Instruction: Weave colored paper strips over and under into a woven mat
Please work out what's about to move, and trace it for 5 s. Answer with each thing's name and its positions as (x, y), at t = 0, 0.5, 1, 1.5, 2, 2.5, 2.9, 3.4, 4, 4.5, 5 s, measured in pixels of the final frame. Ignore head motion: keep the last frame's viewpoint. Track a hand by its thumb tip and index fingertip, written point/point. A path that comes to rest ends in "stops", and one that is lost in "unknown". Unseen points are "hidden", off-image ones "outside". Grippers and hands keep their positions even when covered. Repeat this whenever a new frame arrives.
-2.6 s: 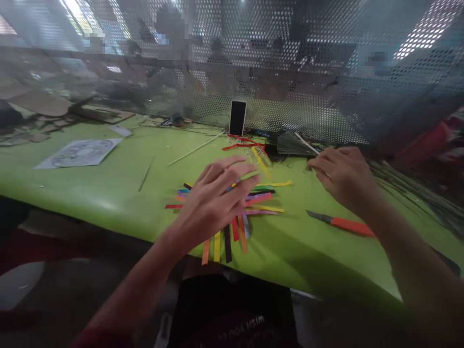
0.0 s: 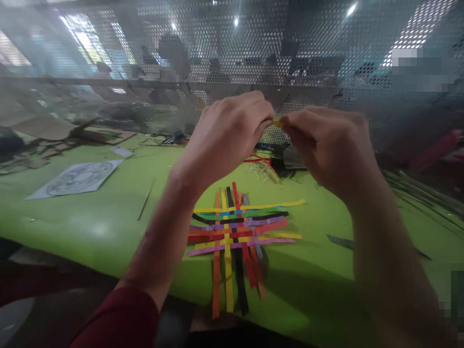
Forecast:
loose yellow paper strip: (277, 121) (277, 119) (272, 113) (279, 115) (284, 120) (279, 111) (266, 119) (220, 154) (217, 148) (210, 148) (208, 146)
left hand: (274, 118)/(273, 130) (276, 118)/(276, 131) (274, 105)/(272, 120) (272, 117)/(277, 129) (275, 122)/(271, 140) (245, 105)/(250, 127) (240, 120)/(258, 103) (257, 144)/(260, 152) (261, 136)/(259, 143) (270, 139)/(268, 146) (268, 135)/(264, 143)
right hand: (285, 126)/(274, 135) (292, 122)/(278, 129) (285, 122)/(272, 125) (293, 122)/(279, 129) (295, 124)/(282, 131) (313, 123)/(300, 126) (310, 131)/(295, 141) (279, 145)/(270, 147) (279, 134)/(274, 143) (281, 132)/(277, 144) (280, 134)/(274, 148)

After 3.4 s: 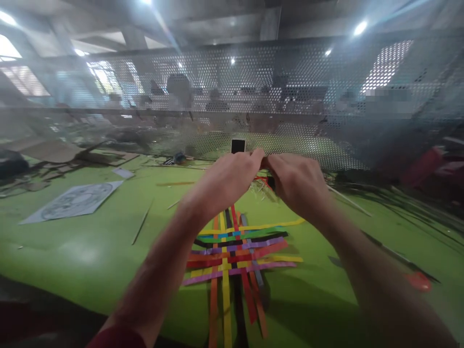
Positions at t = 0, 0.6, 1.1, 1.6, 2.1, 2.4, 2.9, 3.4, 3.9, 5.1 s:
loose yellow paper strip: (218, 174) (215, 168) (209, 169) (208, 168) (206, 167) (204, 167) (203, 170) (206, 167) (202, 165) hidden
left hand: (251, 167)/(254, 174) (255, 160)/(254, 166) (263, 163)/(262, 169) (260, 159)/(258, 165) (261, 163)/(259, 168) (263, 163)/(259, 171) (268, 163)/(262, 172) (269, 161)/(263, 171) (262, 157)/(257, 168) (235, 303)/(251, 305)
right hand: (271, 167)/(264, 169) (271, 158)/(267, 166) (272, 157)/(270, 167) (271, 159)/(267, 170) (278, 160)/(272, 172) (279, 167)/(271, 177) (277, 163)/(278, 176) (280, 161)/(288, 183) (275, 162)/(277, 179) (315, 214)/(316, 231)

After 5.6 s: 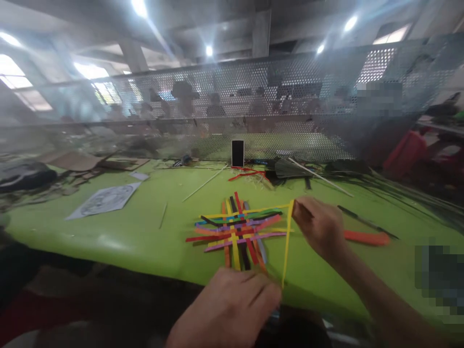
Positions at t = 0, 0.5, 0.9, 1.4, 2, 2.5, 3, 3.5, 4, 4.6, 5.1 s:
loose yellow paper strip: (287, 246) (262, 285) (280, 312) (325, 206) (317, 215) (298, 245) (266, 294) (277, 315) (274, 323) (271, 317) (266, 324)
left hand: (271, 297)/(265, 309) (195, 282)/(193, 290) (209, 260)/(196, 275) unknown
right hand: (292, 202)/(296, 217) (305, 289)/(315, 311) (312, 327)/outside (346, 253)/(354, 268) (340, 252)/(346, 265) unknown

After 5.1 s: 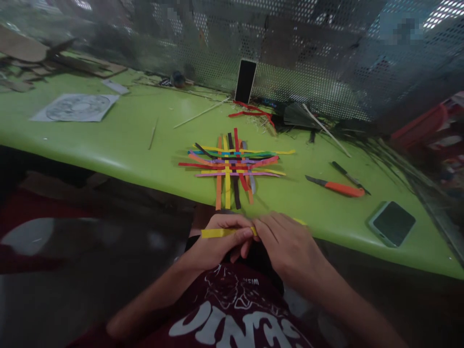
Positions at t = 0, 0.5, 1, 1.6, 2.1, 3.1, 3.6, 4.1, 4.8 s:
loose yellow paper strip: (253, 231) (246, 229) (249, 221) (218, 211) (216, 225) (251, 206) (287, 185) (287, 185) (280, 197)
left hand: (256, 228)/(253, 240) (246, 227)/(247, 239) (247, 221)/(246, 231) (213, 208)/(207, 226) (174, 202)/(171, 233) (236, 191)/(214, 217) (251, 176)/(246, 174) (248, 182)/(252, 172) (248, 183)/(252, 173)
right hand: (258, 231)/(251, 231) (252, 228)/(245, 221) (258, 220)/(247, 212) (267, 220)/(261, 226) (276, 236)/(278, 247) (315, 257)/(282, 247) (284, 192)/(276, 197) (289, 191)/(282, 190) (280, 203)/(273, 192)

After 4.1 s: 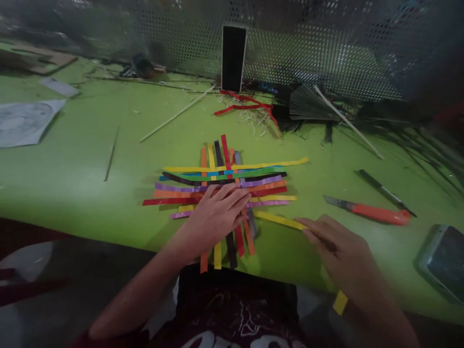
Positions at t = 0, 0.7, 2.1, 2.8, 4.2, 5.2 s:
loose yellow paper strip: (302, 227) (293, 243) (344, 213) (342, 224) stops
gray paper strip: (245, 191) (245, 191) (245, 191) (245, 191) (246, 194) (264, 213)
left hand: (246, 212)/(251, 196) (246, 214)/(250, 197) (185, 233)/(196, 231) (224, 227)/(232, 227) (236, 215)/(244, 206) (236, 214)/(243, 205)
right hand: (305, 230)/(294, 222) (292, 244)/(281, 225) (342, 217)/(339, 203) (263, 238)/(257, 226) (256, 230)/(249, 220) (279, 242)/(274, 225)

